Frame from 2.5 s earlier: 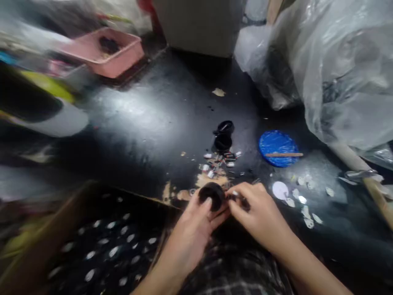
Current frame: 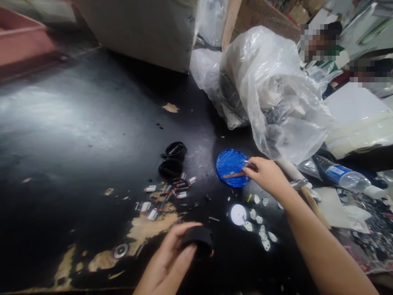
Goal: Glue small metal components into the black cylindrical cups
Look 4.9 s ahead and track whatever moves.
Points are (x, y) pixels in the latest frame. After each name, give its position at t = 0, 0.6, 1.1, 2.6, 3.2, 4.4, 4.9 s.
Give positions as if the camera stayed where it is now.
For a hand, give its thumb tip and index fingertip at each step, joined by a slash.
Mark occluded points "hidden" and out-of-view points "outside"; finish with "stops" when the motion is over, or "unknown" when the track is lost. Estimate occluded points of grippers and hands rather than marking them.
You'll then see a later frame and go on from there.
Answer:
black cylindrical cup: (198, 240) (198, 241) (198, 241) (185, 250) (186, 281) (184, 251) (187, 263)
small metal screwdriver: (251, 166) (234, 164) (236, 164) (228, 238) (228, 254) (230, 249) (227, 268)
small dark metal pin: hidden hidden hidden hidden hidden (205, 245) (199, 259)
left hand: (192, 238)/(196, 228) (194, 246)/(197, 229) (194, 242)/(199, 230) (177, 252)/(183, 233) (180, 269)/(188, 256) (181, 245)/(186, 232) (185, 255)/(191, 243)
right hand: (245, 168)/(248, 171) (226, 166)/(230, 171) (226, 169)/(230, 172) (205, 241)/(206, 247) (202, 254)/(201, 261) (209, 249)/(205, 245) (206, 265)/(202, 267)

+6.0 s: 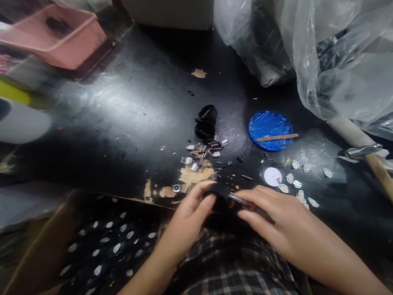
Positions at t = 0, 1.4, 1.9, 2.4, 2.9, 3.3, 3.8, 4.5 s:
black cylindrical cup: (218, 197) (211, 188) (226, 183) (224, 187) (234, 183) (230, 181) (234, 187) (230, 196)
small metal screwdriver: (244, 202) (241, 186) (238, 193) (229, 192) (300, 181) (259, 202) (252, 206) (253, 216)
small white oval plate: hidden hidden hidden hidden hidden (243, 192) (238, 190) (233, 197)
left hand: (211, 193)/(216, 184) (209, 186)/(208, 173) (225, 191)/(223, 179) (225, 193)/(221, 182) (229, 186)/(230, 179) (226, 185)/(230, 178) (230, 194)/(229, 181) (231, 196)/(223, 194)
right hand: (240, 211)/(228, 199) (233, 186)/(233, 190) (237, 187)/(231, 188) (240, 191)/(231, 191) (288, 177)/(286, 179) (251, 198)/(244, 198) (249, 196)/(239, 195) (240, 207)/(234, 207)

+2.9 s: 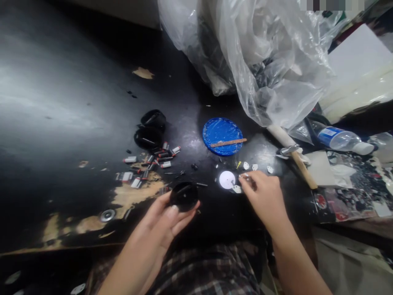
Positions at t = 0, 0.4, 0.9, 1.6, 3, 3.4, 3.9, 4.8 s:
black cylindrical cup: (184, 196) (179, 194) (183, 201) (178, 212) hidden hidden hidden hidden
black cylindrical cup: (149, 138) (149, 138) (149, 138) (149, 138) (166, 197) (131, 218) (126, 206) (127, 214)
small metal screwdriver: (250, 181) (209, 211) (200, 218) (202, 229) (176, 205) (170, 165) (158, 196) (203, 172)
small white oval plate: hidden (193, 205) (186, 204) (182, 212) hidden hidden hidden hidden
left hand: (178, 200)/(182, 191) (173, 201)/(181, 191) (177, 210)/(178, 194) (178, 212)/(171, 211) (139, 203)/(147, 184) (108, 213)/(127, 201) (85, 207)/(108, 193) (106, 213)/(125, 202)
right hand: (240, 179)/(240, 181) (202, 209)/(194, 210) (199, 207)/(186, 210) (190, 222)/(182, 224) (161, 215)/(156, 187) (167, 168)/(166, 168) (154, 196)/(137, 193) (203, 175)/(195, 176)

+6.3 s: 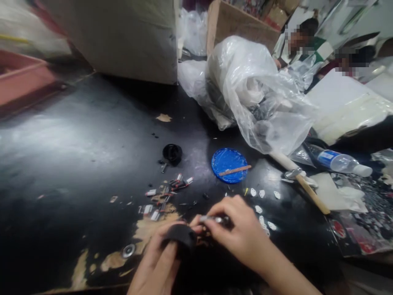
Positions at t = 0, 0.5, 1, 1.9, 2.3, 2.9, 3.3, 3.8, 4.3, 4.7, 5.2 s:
black cylindrical cup: (180, 238) (178, 229) (180, 231) (182, 218) (183, 227) (186, 259) (142, 251) (130, 247) (141, 242) (156, 241) (169, 238)
small metal screwdriver: (221, 220) (250, 157) (243, 154) (222, 191) (225, 211) (220, 242) (198, 202) (184, 191) (236, 200) (211, 198) (205, 229)
small silver metal component: (202, 219) (244, 157) (237, 154) (204, 205) (198, 217) hidden hidden hidden hidden hidden hidden
left hand: (173, 233)/(176, 221) (172, 231)/(170, 217) (173, 229)/(173, 219) (179, 211)/(189, 205) (177, 222)/(184, 211) (180, 255)/(189, 247) (138, 244)/(148, 235) (126, 243)/(138, 238) (132, 237)/(144, 231) (153, 233)/(163, 226) (164, 232)/(169, 220)
right hand: (212, 209)/(214, 210) (244, 157)/(247, 157) (238, 153)/(241, 154) (204, 201)/(212, 206) (203, 213)/(204, 217) (193, 259)/(200, 263) (187, 207)/(181, 208) (178, 194)/(174, 195) (218, 197)/(228, 204) (208, 200)/(210, 201) (195, 229)/(191, 225)

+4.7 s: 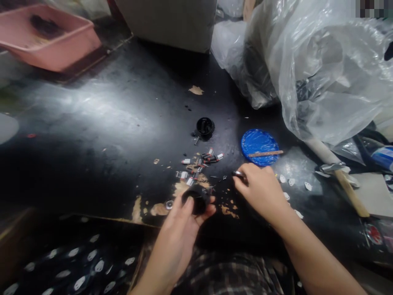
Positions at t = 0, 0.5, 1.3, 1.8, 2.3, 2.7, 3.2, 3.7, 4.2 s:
black cylindrical cup: (195, 201) (206, 200) (209, 201) (210, 205) (214, 210) (215, 216) (213, 215) (201, 209) (207, 228)
small metal screwdriver: (240, 175) (238, 201) (248, 203) (252, 207) (255, 209) (254, 209) (253, 228) (234, 211) (233, 230)
small dark metal pin: hidden (223, 196) (229, 194) (230, 199) (229, 204) (227, 213) (224, 216) hidden hidden
left hand: (192, 193)/(199, 190) (202, 194)/(205, 186) (206, 195)/(211, 189) (207, 197)/(212, 189) (208, 204)/(212, 194) (210, 209)/(216, 202) (211, 209)/(215, 202) (200, 200)/(205, 194) (205, 229)/(210, 216)
right hand: (237, 177)/(239, 178) (229, 199)/(224, 194) (234, 200)/(231, 197) (232, 202)/(234, 199) (232, 205)/(228, 203) (230, 214)/(230, 215) (232, 217)/(226, 217) (235, 222)/(225, 210) (232, 237)/(230, 251)

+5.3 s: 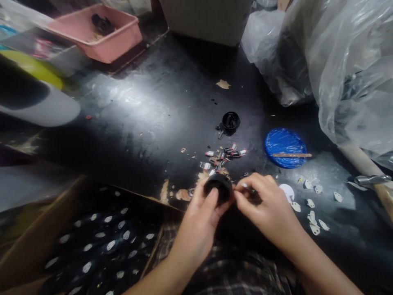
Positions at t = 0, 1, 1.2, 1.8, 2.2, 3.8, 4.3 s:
black cylindrical cup: (218, 188) (236, 196) (249, 200) (252, 192) (246, 191) hidden hidden
small metal screwdriver: (249, 190) (244, 203) (285, 205) (292, 208) (281, 215) (258, 219) (262, 195)
small white oval plate: hidden hidden hidden (273, 202) (262, 204) hidden hidden
left hand: (217, 185)/(219, 178) (240, 203)/(234, 191) (246, 202)/(239, 191) (252, 195)/(252, 186) (241, 192)/(249, 189) unknown
right hand: (238, 191)/(238, 194) (246, 198)/(244, 204) (284, 195)/(278, 195) (285, 202)/(286, 206) (266, 209)/(265, 207) (228, 233)/(228, 209) (251, 193)/(246, 196)

